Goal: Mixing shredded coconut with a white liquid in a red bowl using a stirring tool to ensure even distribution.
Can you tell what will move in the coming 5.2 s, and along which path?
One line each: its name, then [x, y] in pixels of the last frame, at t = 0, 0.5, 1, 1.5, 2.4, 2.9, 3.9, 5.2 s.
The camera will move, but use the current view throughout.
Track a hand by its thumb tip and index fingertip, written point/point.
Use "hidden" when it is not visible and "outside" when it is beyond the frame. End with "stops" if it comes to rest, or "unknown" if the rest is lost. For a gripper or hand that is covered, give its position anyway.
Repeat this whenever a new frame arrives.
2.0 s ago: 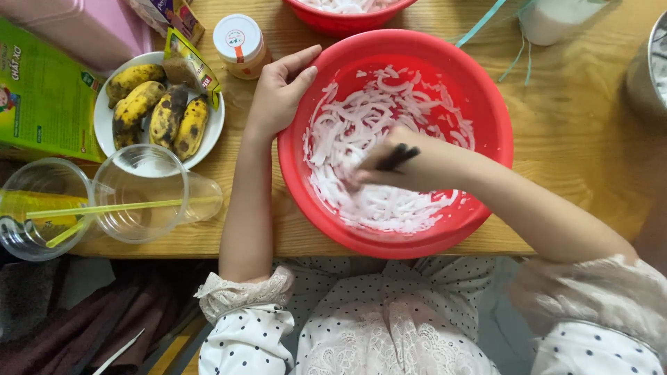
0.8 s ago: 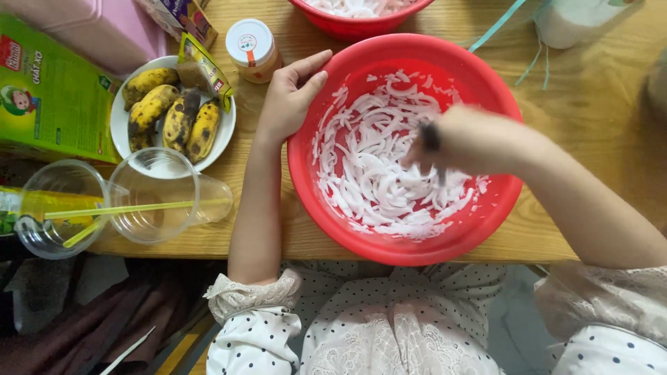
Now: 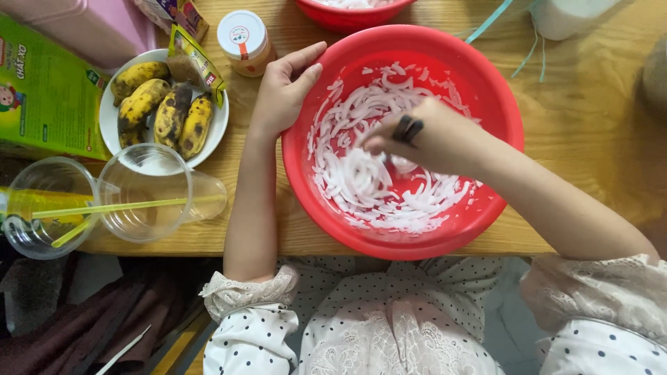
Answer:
pair of black chopsticks: [399, 140] [372, 156] [401, 166] [400, 129] [390, 120] [380, 99] [400, 166] [413, 159]
right hand: [372, 148]/[366, 144] [345, 173]/[341, 175] [384, 177]/[393, 188] [378, 141]/[399, 142] [362, 119]/[364, 129] [361, 101]/[378, 111] [374, 178]/[391, 186] [383, 170]/[390, 178]

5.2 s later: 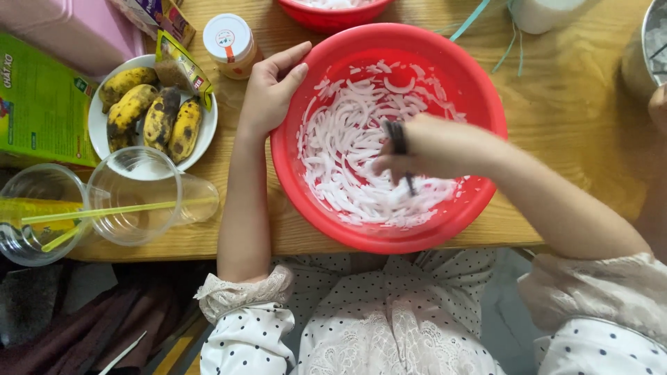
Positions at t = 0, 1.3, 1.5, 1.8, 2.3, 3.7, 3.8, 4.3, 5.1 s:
pair of black chopsticks: [401, 152] [435, 99] [429, 87] [364, 149] [377, 136] [398, 169] [373, 149] [370, 152] [396, 126]
left hand: [307, 65]/[308, 42] [303, 66]/[306, 44] [305, 66]/[308, 44] [307, 66]/[309, 43] [307, 66]/[309, 43] [307, 65]/[309, 42] [307, 65]/[308, 43] [307, 65]/[310, 43] [449, 143]/[472, 92]
right hand: [372, 164]/[379, 173] [407, 96]/[409, 105] [399, 78]/[394, 87] [338, 159]/[341, 173] [355, 140]/[350, 138] [367, 188]/[363, 195] [341, 164]/[338, 172] [343, 155]/[344, 167] [394, 138]/[371, 116]

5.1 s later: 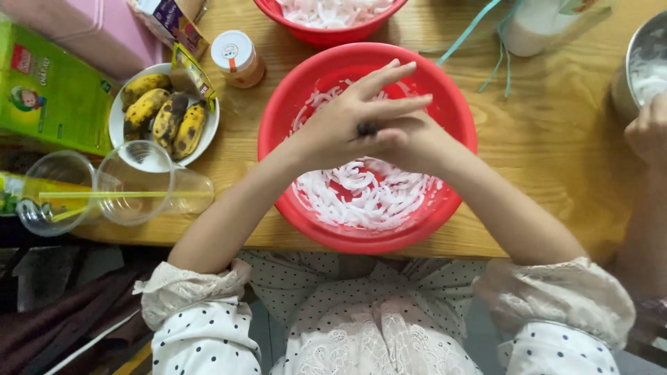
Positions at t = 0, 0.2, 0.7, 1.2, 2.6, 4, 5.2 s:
red plastic mixing bowl: [367, 148] [367, 148] [370, 144] [375, 152] [364, 150] [364, 148] [423, 107]
pair of black chopsticks: [367, 130] [382, 123] [284, 86] [356, 30] [488, 114] [444, 235] [290, 91]
left hand: [405, 145]/[426, 100] [417, 113]/[422, 107] [300, 69]/[307, 46] [366, 4]/outside [495, 114]/[504, 103] [443, 219]/[462, 225] [297, 96]/[301, 89]
right hand: [372, 142]/[352, 121] [389, 147]/[382, 124] [468, 102]/[452, 88] [474, 110]/[458, 90] [469, 104]/[457, 116] [478, 102]/[460, 89] [525, 104]/[514, 74]

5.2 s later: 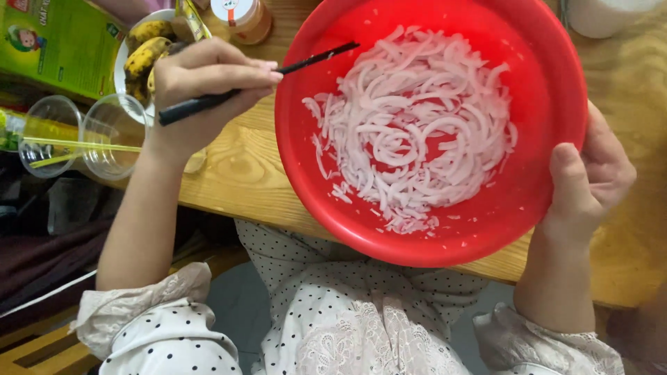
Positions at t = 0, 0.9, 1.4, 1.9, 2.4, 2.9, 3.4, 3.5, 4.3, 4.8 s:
red plastic mixing bowl: [430, 117] [438, 98] [445, 103] [436, 106] [430, 100] [398, 128] [358, 168] [365, 164] [373, 155] [379, 153]
pair of black chopsticks: [258, 83] [275, 205] [288, 239] [356, 274] [364, 286] [285, 247] [359, 160] [324, 131] [333, 177] [286, 218]
left hand: [269, 89]/[271, 82] [283, 210]/[286, 207] [300, 243]/[304, 242] [353, 289]/[365, 291] [356, 308]/[367, 302] [297, 262]/[306, 246] [367, 171]/[377, 169] [338, 140]/[356, 135] [338, 188]/[358, 184] [296, 224]/[314, 223]
right hand: [562, 141]/[563, 89] [557, 157]/[559, 107] [559, 170]/[547, 132] [546, 171]/[533, 148] [545, 171]/[536, 152] [518, 131]/[510, 93] [461, 127]/[454, 103] [466, 125]/[455, 102] [476, 124]/[458, 102] [479, 120]/[461, 99]

